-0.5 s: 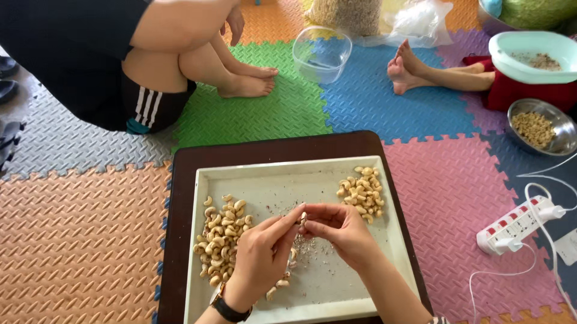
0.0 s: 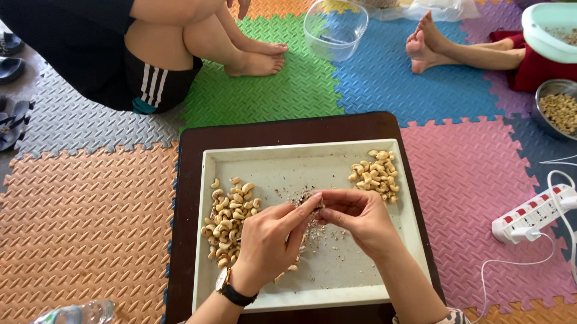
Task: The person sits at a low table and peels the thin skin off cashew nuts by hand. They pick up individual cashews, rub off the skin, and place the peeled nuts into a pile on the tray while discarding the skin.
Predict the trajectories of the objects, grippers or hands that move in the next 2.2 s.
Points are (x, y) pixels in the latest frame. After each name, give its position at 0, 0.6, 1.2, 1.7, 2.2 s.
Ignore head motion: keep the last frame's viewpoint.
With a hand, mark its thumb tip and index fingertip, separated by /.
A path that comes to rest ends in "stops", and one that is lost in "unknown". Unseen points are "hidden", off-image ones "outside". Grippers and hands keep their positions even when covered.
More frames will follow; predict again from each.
small dark peeling knife: hidden hidden hidden (278, 223) (286, 213)
left hand: (305, 216)/(320, 194) (298, 215)/(319, 198) (295, 212)/(314, 199) (296, 209)/(311, 195) (299, 211)/(296, 202)

